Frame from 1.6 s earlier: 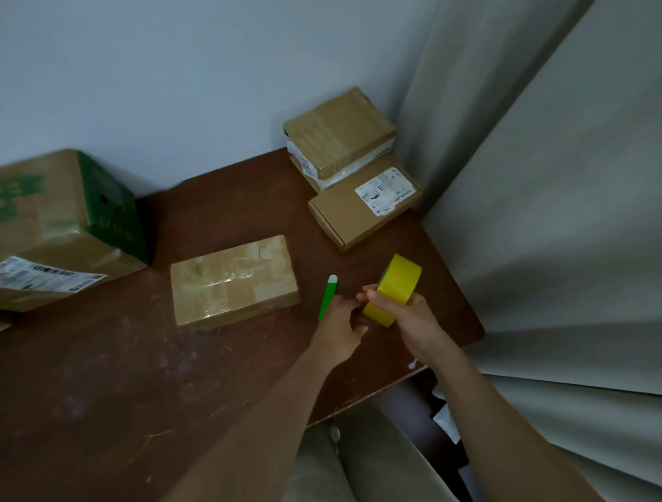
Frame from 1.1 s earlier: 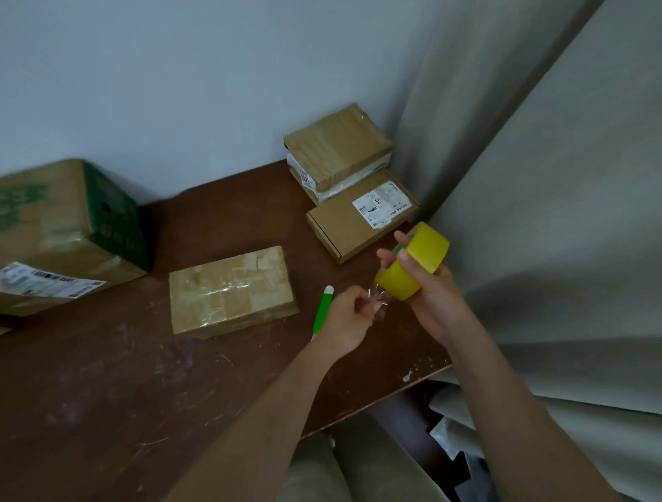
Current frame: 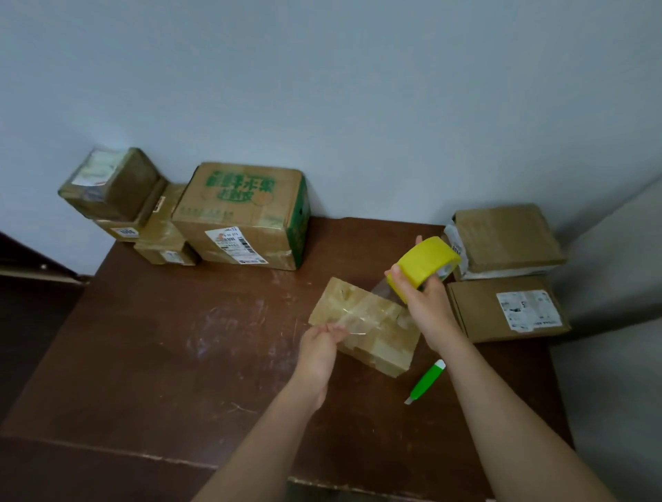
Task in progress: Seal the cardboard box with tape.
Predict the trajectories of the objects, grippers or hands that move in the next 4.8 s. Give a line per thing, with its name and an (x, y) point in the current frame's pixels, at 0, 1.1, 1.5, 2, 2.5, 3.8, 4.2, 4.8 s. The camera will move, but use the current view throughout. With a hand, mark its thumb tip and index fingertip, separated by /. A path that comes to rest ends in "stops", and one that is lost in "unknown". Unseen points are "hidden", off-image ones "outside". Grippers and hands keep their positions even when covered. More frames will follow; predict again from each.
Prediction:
yellow tape roll: (424, 266) (412, 264) (414, 269) (422, 276) (421, 283) (422, 285) (419, 292) (420, 291)
left hand: (347, 331)/(352, 326) (341, 284)/(333, 280) (331, 274)/(335, 284) (317, 291)/(319, 303) (307, 298)/(312, 306) (314, 294)/(319, 300) (323, 300)/(324, 301) (312, 289)/(313, 283)
right hand: (391, 265)/(423, 233) (365, 289)/(412, 235) (366, 291)/(407, 247) (387, 286)/(434, 244) (383, 289)/(438, 254) (389, 289)/(442, 258) (383, 294)/(441, 268) (382, 295)/(436, 268)

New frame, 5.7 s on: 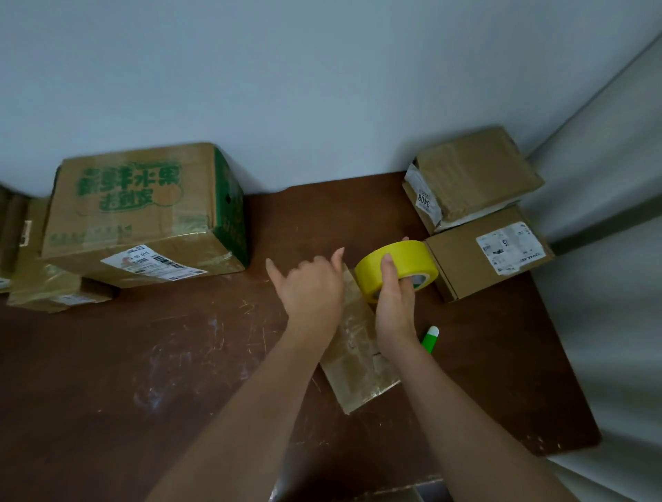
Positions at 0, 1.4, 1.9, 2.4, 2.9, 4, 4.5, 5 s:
small taped cardboard box: (350, 347) (301, 355) (314, 354) (321, 357) (323, 354) (323, 353) (324, 357) (328, 351)
yellow tape roll: (396, 269) (355, 273) (355, 275) (357, 276) (382, 264) (370, 276) stops
left hand: (335, 255)/(320, 290) (258, 284)/(279, 299) (249, 294)/(279, 301) (290, 312)/(269, 287) (280, 309)/(281, 296) (263, 263)/(283, 290) (326, 268)/(317, 291) (302, 261)/(315, 289)
right hand: (386, 254)/(391, 248) (314, 267)/(365, 232) (310, 271)/(362, 228) (315, 267)/(368, 230) (336, 264)/(385, 221) (329, 282)/(358, 246) (332, 286)/(343, 269) (350, 259)/(363, 226)

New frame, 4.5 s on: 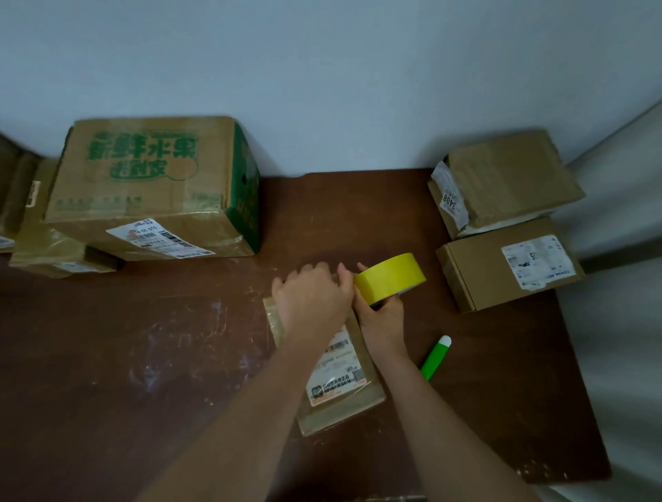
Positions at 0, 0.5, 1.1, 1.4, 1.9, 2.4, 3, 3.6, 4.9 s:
small taped cardboard box: (329, 357) (335, 355) (347, 359) (343, 363) (345, 360) (344, 359) (342, 361) (342, 365) (349, 356)
yellow tape roll: (389, 278) (391, 276) (381, 271) (366, 287) (464, 262) (444, 263) (408, 280) (406, 284) (411, 272)
left hand: (340, 264)/(328, 287) (317, 254)/(327, 285) (381, 332)/(307, 274) (359, 335)/(292, 286) (354, 335)/(294, 291) (353, 336)/(293, 292) (362, 303)/(314, 257) (358, 273)/(349, 286) (301, 281)/(308, 300)
right hand: (344, 284)/(357, 267) (371, 259)/(388, 224) (325, 273)/(353, 221) (311, 285)/(372, 224) (408, 267)/(473, 226) (385, 279)/(445, 226) (360, 289)/(412, 248) (361, 294)/(385, 272) (369, 269)/(421, 229)

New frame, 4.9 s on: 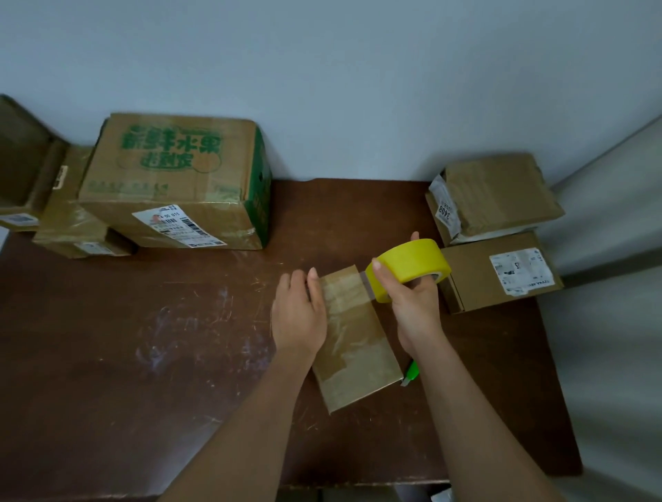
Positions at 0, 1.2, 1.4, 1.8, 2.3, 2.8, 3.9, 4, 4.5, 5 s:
small taped cardboard box: (349, 338) (349, 347) (346, 347) (353, 386) stops
yellow tape roll: (408, 268) (395, 272) (396, 270) (392, 277) (365, 286) (361, 288) (362, 275) (364, 277) (380, 269) (365, 283)
green utility knife: (412, 372) (412, 372) (412, 372) (412, 372) (468, 331) (407, 341) (422, 343) (412, 343) (418, 342) (409, 361)
left hand: (309, 270)/(313, 289) (347, 269)/(334, 289) (354, 244)/(339, 273) (378, 266)/(369, 266) (356, 286)/(345, 298) (353, 297)/(356, 303) (352, 293)/(352, 289) (353, 296)/(356, 289) (368, 291)/(365, 274) (352, 301)/(355, 298)
right hand: (371, 262)/(418, 230) (370, 270)/(398, 244) (364, 270)/(377, 253) (411, 285)/(403, 295) (461, 316)/(469, 324) (407, 333)/(402, 331) (417, 315)/(410, 339) (409, 317)/(405, 342) (416, 320)/(409, 342) (403, 336)/(405, 359)

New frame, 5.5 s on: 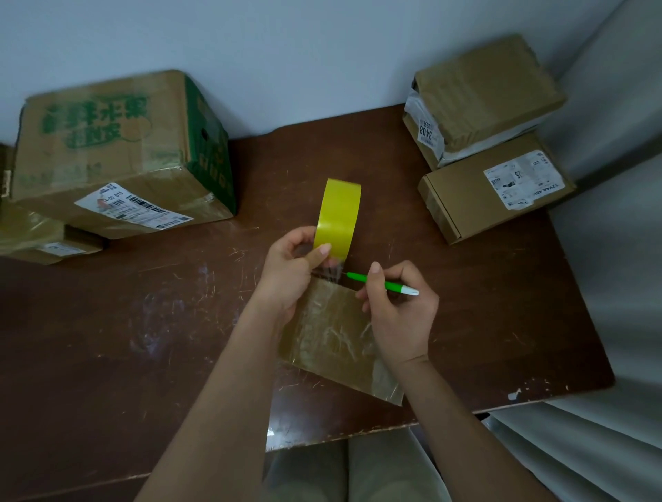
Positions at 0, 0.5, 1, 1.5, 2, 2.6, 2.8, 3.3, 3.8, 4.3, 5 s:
small taped cardboard box: (339, 338) (339, 338) (339, 338) (339, 338) (339, 338) (339, 338) (339, 338) (339, 338) (339, 338) (313, 336) (284, 325)
yellow tape roll: (337, 220) (336, 221) (335, 225) (309, 214) (325, 200) (554, 253) (552, 274) (522, 294) stops
green utility knife: (380, 283) (374, 282) (379, 284) (385, 263) (349, 258) stops
left hand: (327, 249)/(329, 237) (329, 248)/(329, 237) (331, 248)/(327, 238) (315, 237)/(310, 225) (327, 231)/(322, 210) (488, 305)/(476, 285) (484, 299)/(489, 301) (446, 293)/(437, 272) (417, 219)/(404, 220) (253, 235)/(256, 257) (235, 276)/(220, 249)
right hand: (376, 263)/(373, 286) (366, 264)/(366, 283) (374, 265)/(375, 286) (377, 253)/(378, 253) (384, 223)/(378, 225) (496, 280)/(517, 256) (489, 294)/(506, 285) (467, 314)/(482, 299) (462, 334)/(456, 344) (399, 289)/(386, 303) (341, 271)/(353, 234)

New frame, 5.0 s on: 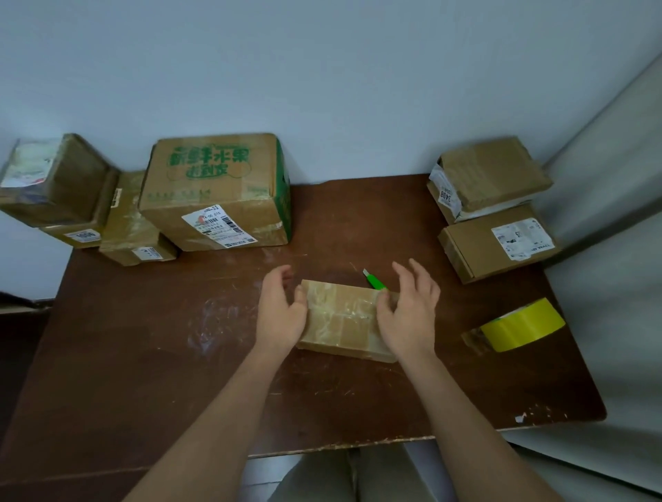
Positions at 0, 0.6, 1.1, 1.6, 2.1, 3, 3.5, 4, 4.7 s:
small taped cardboard box: (344, 321) (362, 323) (361, 321) (361, 322) (353, 326) (354, 326) (353, 333) (353, 330) (346, 345)
left hand: (299, 285)/(288, 264) (357, 307)/(338, 288) (356, 289)/(338, 293) (359, 296)/(343, 294) (349, 264)/(331, 295) (338, 288)/(314, 294) (309, 272)/(294, 288) (298, 283)/(313, 286) (330, 320)/(319, 320)
right hand: (384, 288)/(395, 262) (379, 283)/(378, 290) (377, 285)/(376, 297) (378, 285)/(376, 294) (377, 289)/(376, 303) (376, 285)/(371, 301) (404, 291)/(403, 290) (409, 300)/(404, 294) (365, 336)/(387, 320)

